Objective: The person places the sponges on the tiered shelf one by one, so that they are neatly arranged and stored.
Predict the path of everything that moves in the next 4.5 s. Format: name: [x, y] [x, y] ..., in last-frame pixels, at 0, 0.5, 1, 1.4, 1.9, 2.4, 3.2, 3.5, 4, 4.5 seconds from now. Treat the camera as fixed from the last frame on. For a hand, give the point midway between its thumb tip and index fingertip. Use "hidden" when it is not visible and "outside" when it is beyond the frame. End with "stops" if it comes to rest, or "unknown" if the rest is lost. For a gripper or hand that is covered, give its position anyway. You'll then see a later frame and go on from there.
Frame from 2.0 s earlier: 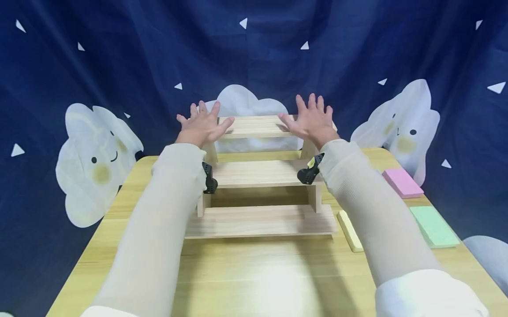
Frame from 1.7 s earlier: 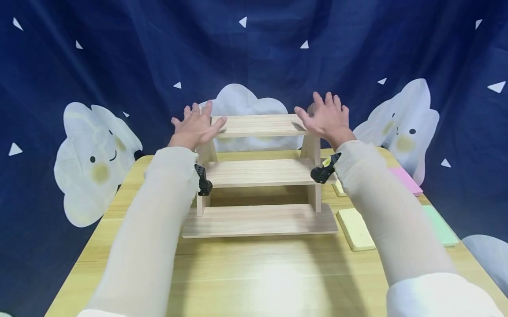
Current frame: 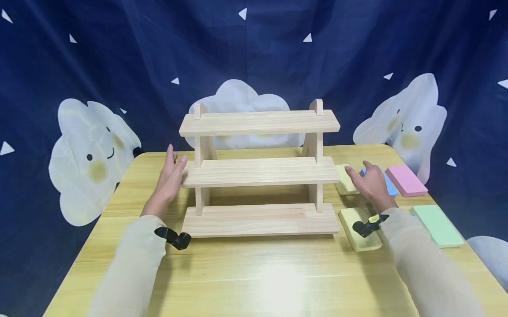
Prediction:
pale yellow sponge: [345, 180] [345, 180] [346, 177] [348, 176] [350, 167] [363, 153] [369, 118] [349, 113] [305, 116] [267, 116]
left hand: [174, 149] [176, 164] [186, 170] stops
right hand: [357, 165] [347, 185] [346, 188] [350, 186] [355, 172] [372, 156] [377, 124] [356, 116] [313, 115] [275, 117]

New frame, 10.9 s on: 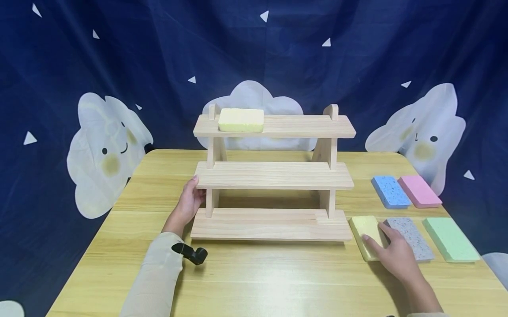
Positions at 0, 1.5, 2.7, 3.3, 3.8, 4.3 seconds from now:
pale yellow sponge: [368, 236] [371, 234] [376, 202] [378, 201] [375, 190] [354, 160]
right hand: [373, 231] [375, 234] [378, 205] [378, 202] [375, 189] [353, 158]

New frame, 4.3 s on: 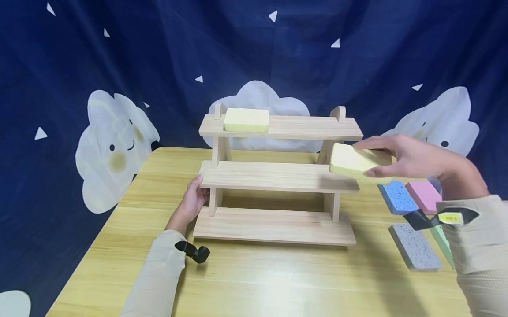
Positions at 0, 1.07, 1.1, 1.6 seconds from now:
pale yellow sponge: [360, 163] [315, 126] stops
right hand: [360, 162] [313, 124] stops

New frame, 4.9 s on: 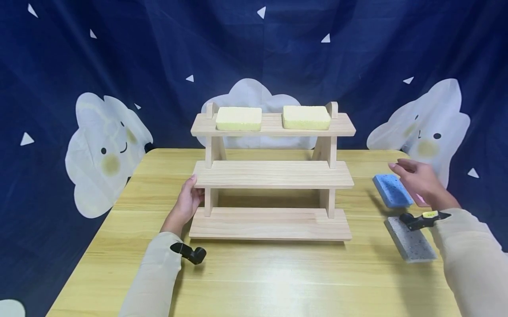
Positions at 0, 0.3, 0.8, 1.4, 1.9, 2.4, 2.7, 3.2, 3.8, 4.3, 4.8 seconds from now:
blue speckled sponge: [393, 191] [393, 191] [393, 191] [391, 189] [391, 189] [391, 189] [391, 190] [392, 187] [386, 177] [380, 171] [365, 167]
right hand: [395, 161] [401, 169] [406, 183] [401, 193] [397, 197] [397, 197] [399, 197] [400, 190] [394, 183] [392, 178] [378, 174]

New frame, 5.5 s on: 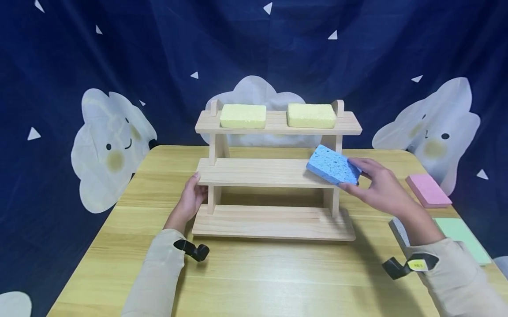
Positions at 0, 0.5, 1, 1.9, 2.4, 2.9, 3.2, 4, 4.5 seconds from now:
blue speckled sponge: [333, 166] [309, 165] [283, 165] [252, 165] [246, 166] stops
right hand: [345, 172] [321, 169] [293, 167] [261, 165] [254, 166] [251, 167] [251, 167] [261, 163] [280, 164]

